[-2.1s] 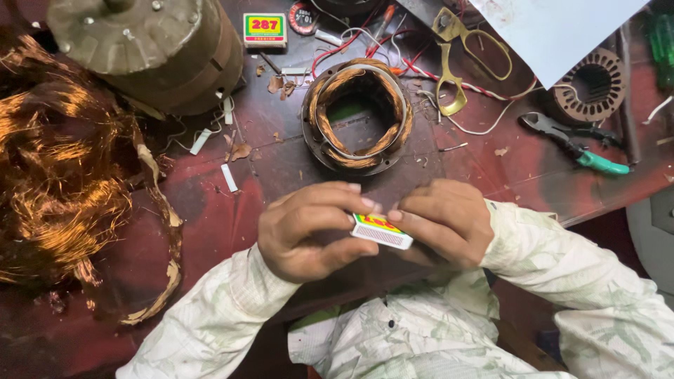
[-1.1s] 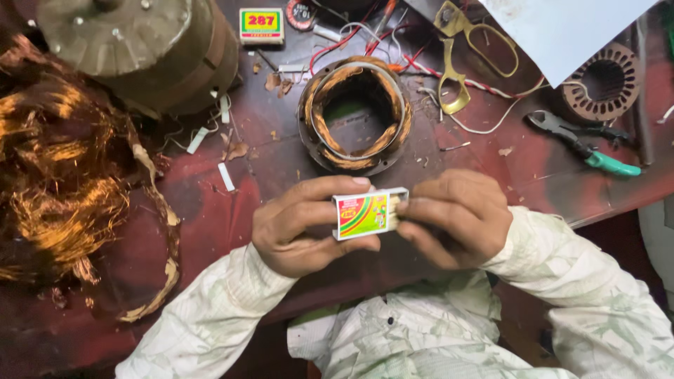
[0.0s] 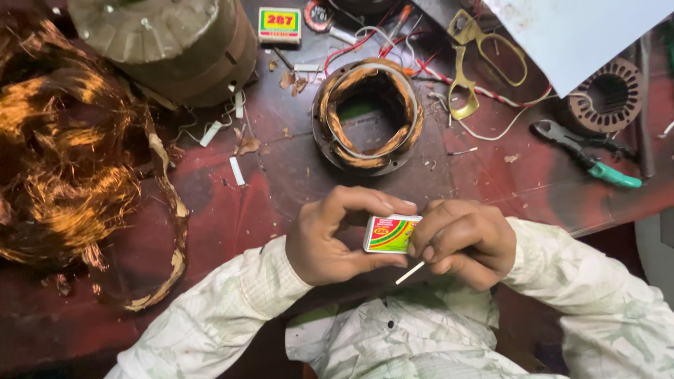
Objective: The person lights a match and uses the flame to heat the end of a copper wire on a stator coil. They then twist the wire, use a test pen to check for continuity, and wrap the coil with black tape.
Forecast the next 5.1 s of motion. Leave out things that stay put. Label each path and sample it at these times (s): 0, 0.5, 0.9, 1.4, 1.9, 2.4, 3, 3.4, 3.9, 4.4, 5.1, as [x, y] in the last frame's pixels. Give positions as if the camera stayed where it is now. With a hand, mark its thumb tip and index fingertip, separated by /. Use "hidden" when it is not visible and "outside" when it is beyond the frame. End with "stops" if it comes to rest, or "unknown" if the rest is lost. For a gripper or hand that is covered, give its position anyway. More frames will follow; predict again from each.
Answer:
colourful green and red matchbox: [392, 235] [377, 228] [366, 229] [376, 209] [378, 219] [313, 177] [331, 194] [331, 195] [328, 193] [330, 196] [290, 146]
wooden matchstick: [411, 273] [404, 292] [394, 232] [401, 219] [411, 203] [424, 182] [406, 191] [402, 188] [391, 189] stops
left hand: [398, 264]/[379, 209] [393, 286]/[398, 185] [374, 260]/[390, 197] [374, 244]/[370, 184] [383, 249]/[372, 200] [305, 210]/[305, 157] [317, 226]/[330, 164] [320, 228]/[328, 163] [321, 225]/[325, 165] [321, 229]/[327, 167] [312, 159]/[283, 116]
right hand: [439, 264]/[437, 255] [430, 279]/[430, 268] [407, 239]/[418, 227] [450, 215]/[456, 204] [424, 248]/[407, 227] [449, 176]/[445, 165] [417, 187]/[413, 177] [414, 184]/[411, 174] [400, 188]/[394, 178] stops

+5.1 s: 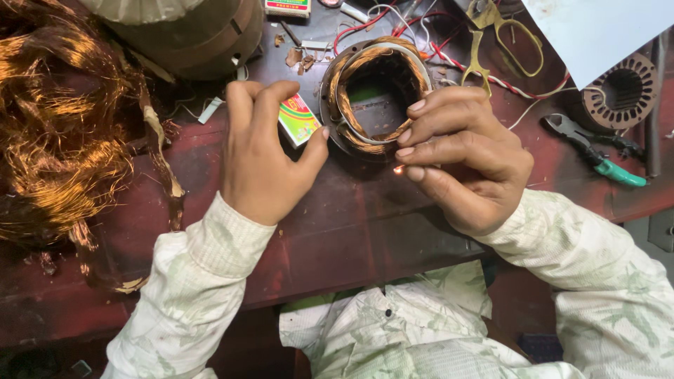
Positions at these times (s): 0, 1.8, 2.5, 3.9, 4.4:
colourful green and red matchbox: [298, 119] [282, 124] stops
left hand: [319, 135]/[291, 86] [484, 211]/[510, 181] [425, 239]/[428, 163] [435, 215]/[434, 139] [425, 247]/[432, 152]
right hand: [411, 166]/[408, 155] [426, 183]/[423, 156] [435, 156]/[439, 139] [428, 165]/[425, 150] [424, 176]/[423, 161]

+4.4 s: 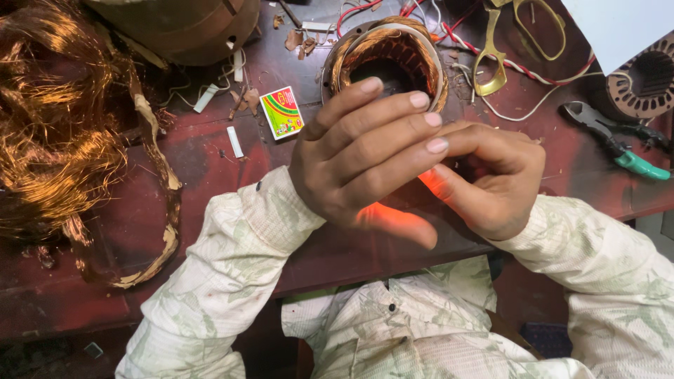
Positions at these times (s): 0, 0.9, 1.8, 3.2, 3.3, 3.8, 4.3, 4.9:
wooden matchstick: hidden [403, 163] [435, 225] hidden hidden hidden hidden hidden
left hand: [431, 239]/[440, 140] [339, 132]/[343, 77] [340, 97]/[353, 76] [370, 133]/[385, 55] [369, 132]/[381, 42] [359, 154]/[381, 74] [331, 156]/[361, 65] [370, 147]/[375, 90]
right hand: [430, 166]/[429, 150] [421, 163]/[421, 149] [447, 242]/[448, 223] [392, 140]/[384, 112] [387, 143]/[380, 117] [383, 144]/[379, 125] stops

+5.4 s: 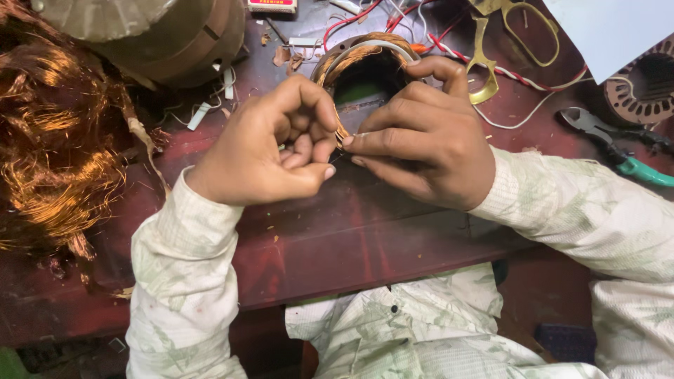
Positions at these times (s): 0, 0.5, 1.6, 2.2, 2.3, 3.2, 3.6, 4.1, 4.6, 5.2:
left hand: [329, 175]/[330, 124] [299, 169]/[291, 123] [340, 177]/[332, 136] [320, 174]/[307, 135] [330, 184]/[323, 144] [288, 151]/[268, 116] [340, 182]/[365, 110] [393, 161]/[408, 142] [407, 155]/[412, 142] [406, 150]/[403, 151]
right hand: [360, 163]/[353, 148] [361, 161]/[354, 149] [360, 162]/[355, 148] [359, 162]/[351, 147] [358, 162]/[352, 147] [415, 111]/[418, 100] [489, 124]/[495, 95] [417, 163]/[421, 147] [425, 152]/[431, 146] [488, 124]/[495, 121]

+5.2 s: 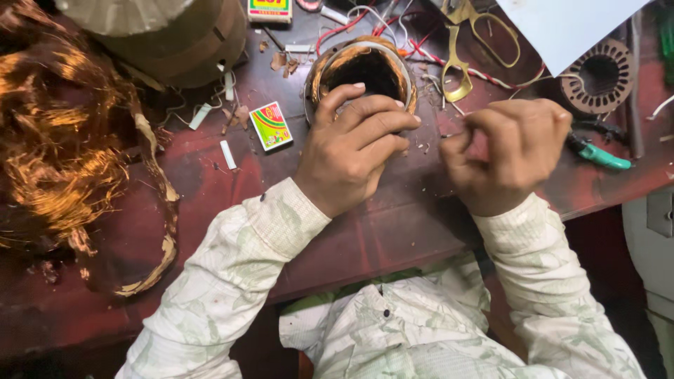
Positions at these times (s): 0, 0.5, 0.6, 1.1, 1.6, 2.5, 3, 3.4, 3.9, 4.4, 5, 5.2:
right hand: [472, 123]/[479, 118] [417, 161]/[425, 138] [411, 159]/[418, 142] [418, 164]/[426, 156] [457, 166]/[460, 161] [421, 155]/[417, 147] [440, 126]/[451, 121] [499, 113]/[507, 104] [417, 164]/[423, 152] [447, 164]/[452, 160] [521, 118]/[519, 121] [472, 68]/[479, 64]

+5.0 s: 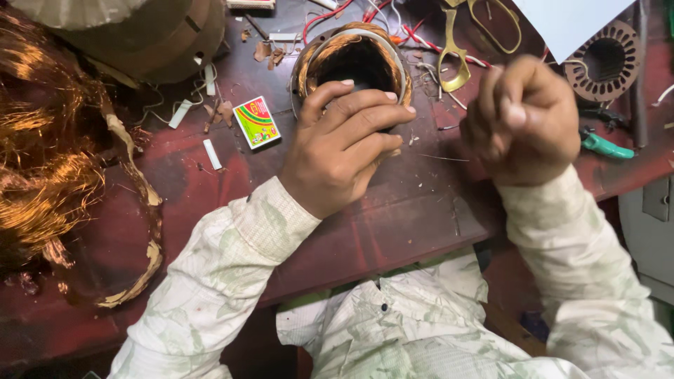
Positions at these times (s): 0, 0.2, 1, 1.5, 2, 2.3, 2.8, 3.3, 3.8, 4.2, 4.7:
stator with copper windings: [351, 80] [351, 74] [384, 78] [364, 87] [362, 121] [357, 151] [352, 143] [339, 150] [335, 151] [341, 150] [328, 150]
left hand: [393, 148]/[390, 145] [388, 153]/[393, 155] [359, 136]/[354, 127] [301, 67]/[281, 48] [310, 78]/[292, 43] [300, 64]/[318, 48] [353, 139]/[348, 101] [346, 144]/[343, 102] [355, 132]/[366, 102] [358, 186]/[384, 156] [345, 177]/[339, 145]
right hand: [519, 110]/[517, 113] [467, 55]/[476, 50] [487, 6]/outside [460, 11]/outside [452, 65]/[423, 41] [436, 118]/[409, 85] [478, 132]/[468, 117] [401, 169]/[393, 142] [392, 182]/[384, 173] [426, 113]/[426, 101] [380, 180]/[366, 156]

